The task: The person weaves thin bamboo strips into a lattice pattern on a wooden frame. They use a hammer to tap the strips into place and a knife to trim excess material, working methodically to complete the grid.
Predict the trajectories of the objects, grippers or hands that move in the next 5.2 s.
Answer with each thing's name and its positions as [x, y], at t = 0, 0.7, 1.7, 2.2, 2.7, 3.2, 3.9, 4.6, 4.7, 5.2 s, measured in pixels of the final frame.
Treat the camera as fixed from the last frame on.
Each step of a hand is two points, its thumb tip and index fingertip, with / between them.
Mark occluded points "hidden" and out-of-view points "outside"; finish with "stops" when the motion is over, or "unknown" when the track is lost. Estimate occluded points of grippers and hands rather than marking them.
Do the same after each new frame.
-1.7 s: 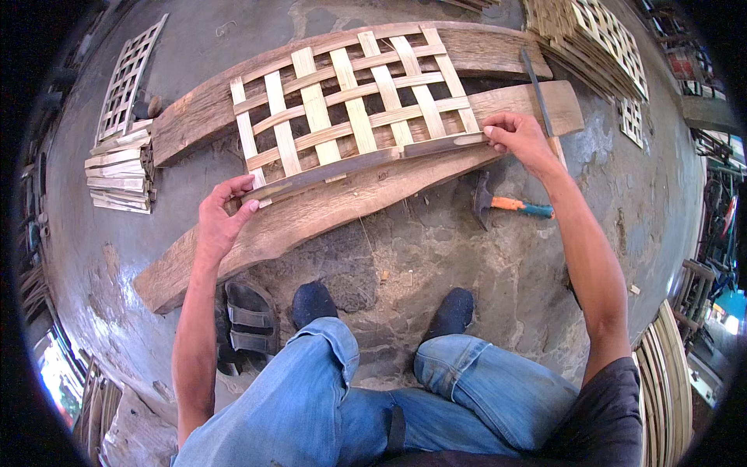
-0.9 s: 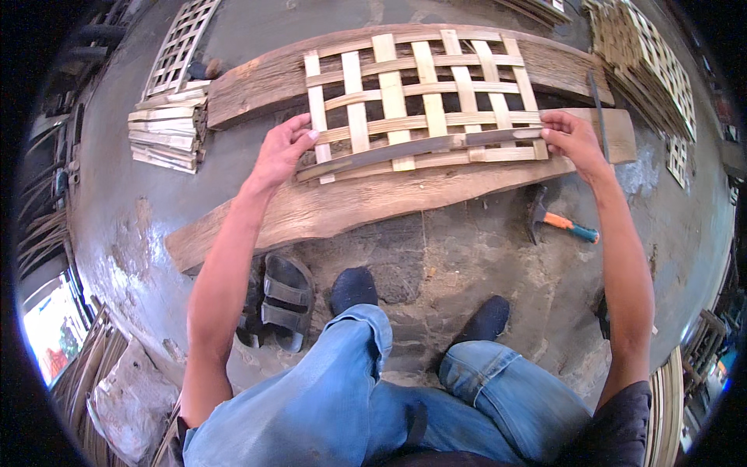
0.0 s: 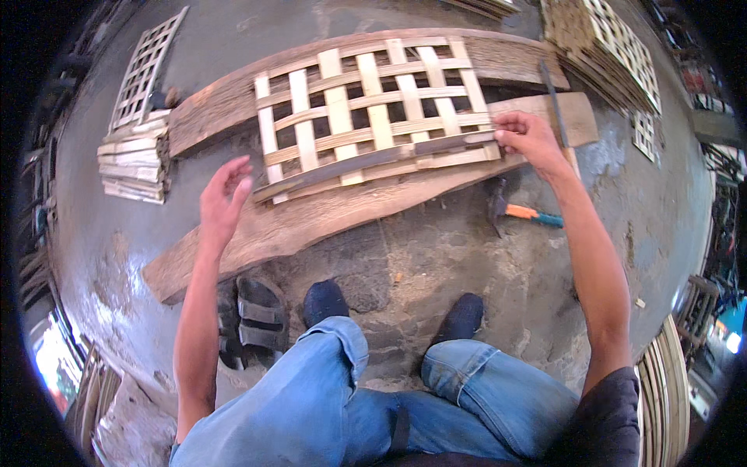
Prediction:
long dark bamboo strip: [378, 158] [385, 168] [384, 164] [383, 166] [384, 166] [385, 164] [389, 164] [385, 169] [386, 170] [392, 181]
left hand: [252, 180]/[247, 159] [267, 215]/[261, 191] [276, 210]/[264, 174] [274, 209]/[264, 173] [274, 211]/[265, 177] [268, 213]/[258, 179] [271, 213]/[261, 180] [276, 211]/[268, 199] [276, 212]/[269, 199] [277, 220]/[270, 206]
right hand: [496, 135]/[493, 122] [497, 166]/[496, 139] [506, 158]/[502, 129] [507, 155]/[504, 126] [507, 154]/[504, 128] [506, 154]/[499, 133] [507, 153]/[503, 135] [510, 155]/[507, 141] [511, 157]/[507, 143] [517, 166]/[513, 150]

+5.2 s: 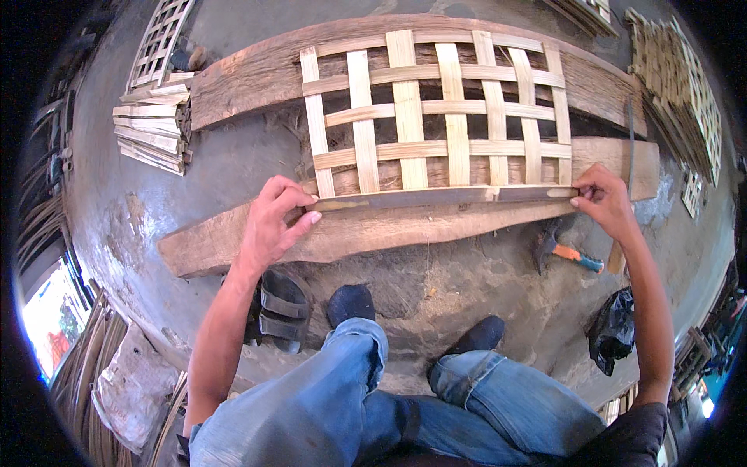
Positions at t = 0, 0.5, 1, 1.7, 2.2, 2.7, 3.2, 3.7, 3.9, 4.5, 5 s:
left hand: [316, 218]/[309, 202] [312, 228]/[311, 211] [318, 216]/[315, 200] [320, 212]/[315, 194] [318, 215]/[317, 190] [317, 212]/[318, 181] [318, 211]/[320, 181] [309, 214]/[310, 185] [305, 211]/[305, 177] [361, 316]/[366, 313] [365, 310]/[370, 305]
right hand: [576, 205]/[577, 187] [580, 214]/[580, 196] [579, 203]/[581, 187] [577, 197]/[578, 180] [576, 196]/[579, 175] [576, 196]/[578, 176] [575, 198]/[578, 176] [569, 196]/[573, 178] [572, 205]/[578, 179] [604, 351]/[605, 348] [600, 304]/[608, 297]

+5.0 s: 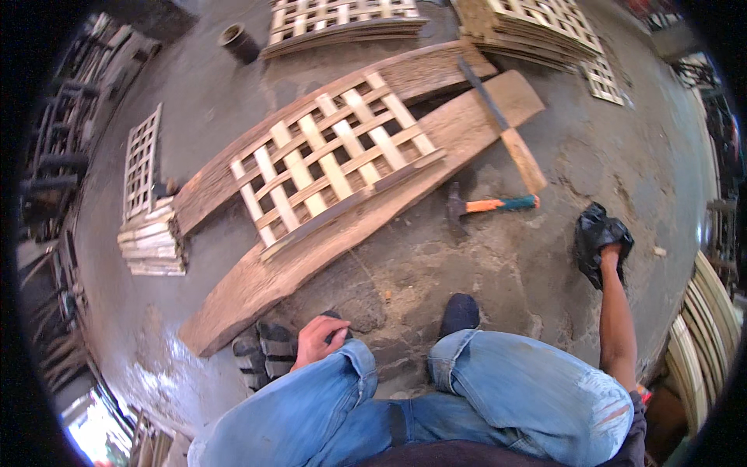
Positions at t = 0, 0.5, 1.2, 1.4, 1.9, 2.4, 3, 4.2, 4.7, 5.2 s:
long dark bamboo strip: [353, 201] [353, 201] [353, 201] [350, 209] [370, 205] [372, 206] [375, 205] stops
left hand: [345, 331]/[345, 325] [350, 329]/[352, 320] [272, 277]/[269, 272] [269, 260]/[262, 253] [288, 261]/[278, 244] stops
right hand: [599, 242]/[604, 231] [623, 237]/[621, 238] [626, 223]/[623, 215] [432, 206]/[430, 191] [318, 232]/[309, 222] [349, 228]/[338, 223] [353, 227]/[343, 222] [294, 249]/[289, 240] stops

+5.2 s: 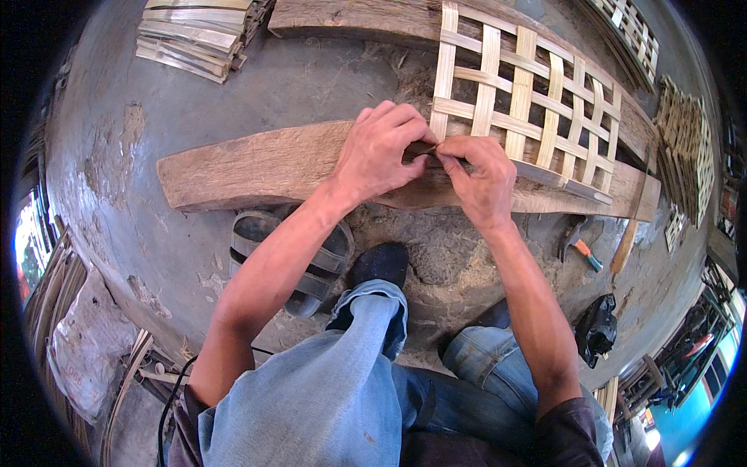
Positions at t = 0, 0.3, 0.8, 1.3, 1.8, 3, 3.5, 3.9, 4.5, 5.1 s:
claw hammer with orange and teal handle: [582, 248] [582, 248] [582, 248] [582, 248] [578, 245] [481, 199] [480, 201] [578, 180] [692, 193] [572, 282]
left hand: [418, 159]/[428, 142] [420, 155]/[426, 140] [419, 155]/[425, 144] [423, 155]/[421, 146] [421, 149]/[417, 145] [423, 152]/[421, 145] [421, 151]/[419, 144] [422, 148]/[420, 136] [419, 149]/[423, 124] [410, 145]/[416, 123]
right hand: [443, 157]/[445, 148] [443, 160]/[443, 151] [443, 161]/[441, 152] [482, 211]/[487, 201] [577, 255]/[583, 242] [469, 205]/[479, 204] [467, 205]/[478, 200] [570, 196]/[578, 192] [689, 228]/[664, 217] [568, 284]/[570, 279]

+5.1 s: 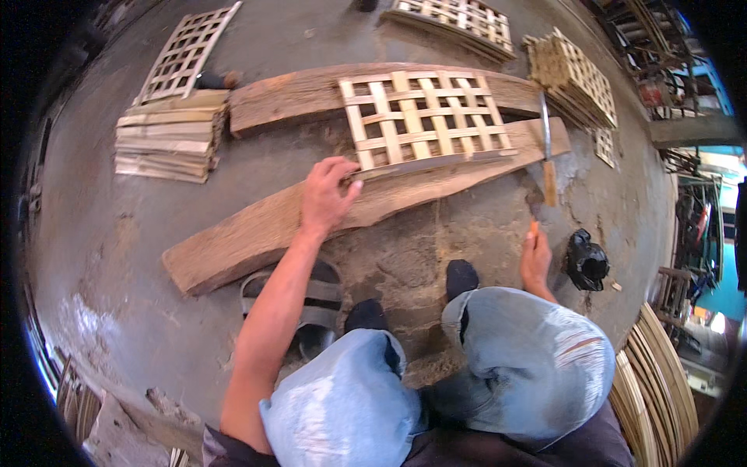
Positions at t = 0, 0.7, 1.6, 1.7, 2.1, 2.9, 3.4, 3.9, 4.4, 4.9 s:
long dark bamboo strip: [434, 161] [454, 156] stops
claw hammer with orange and teal handle: [533, 229] [567, 83] [403, 112] [401, 170] [394, 196] [390, 192] [393, 189] [390, 200] stops
left hand: [357, 185]/[354, 168] [369, 178]/[369, 170] [372, 178]/[368, 171] [369, 178]/[363, 167] stops
right hand: [531, 232]/[532, 230] [566, 102]/[558, 116] [405, 121]/[411, 129] [404, 171]/[409, 176] [397, 201]/[403, 204] [395, 197]/[401, 194] [398, 194]/[403, 193] [389, 206]/[395, 202] [395, 199]/[400, 197] [389, 206]/[397, 202]

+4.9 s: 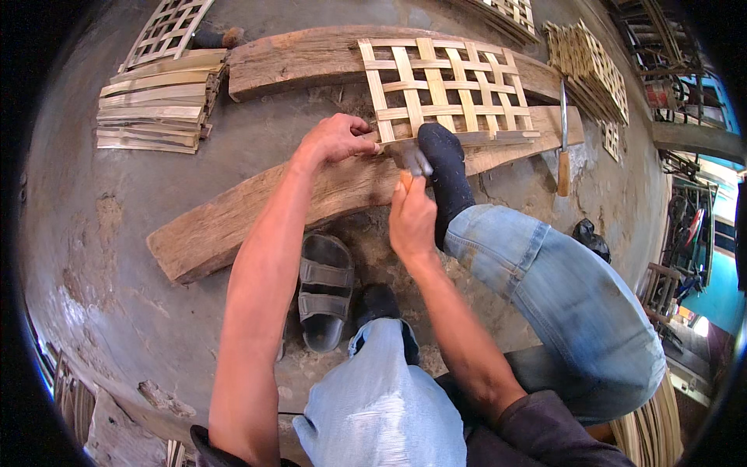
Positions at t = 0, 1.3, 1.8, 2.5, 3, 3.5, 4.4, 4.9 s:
claw hammer with orange and teal handle: [406, 179] [396, 160] [538, 73] [521, 251] stops
left hand: [370, 151]/[361, 132] [364, 150]/[357, 137] [367, 145]/[358, 134] [328, 122]/[329, 113] [371, 116]/[374, 107] [409, 113]/[413, 106] [439, 121]/[436, 107] [435, 136]/[438, 117]
right hand: [399, 185]/[406, 180] [393, 171]/[405, 174] [527, 76]/[532, 81] [514, 257]/[519, 250] [575, 263]/[574, 261] [583, 244]/[584, 241] [571, 219]/[571, 214] [499, 136]/[498, 131]

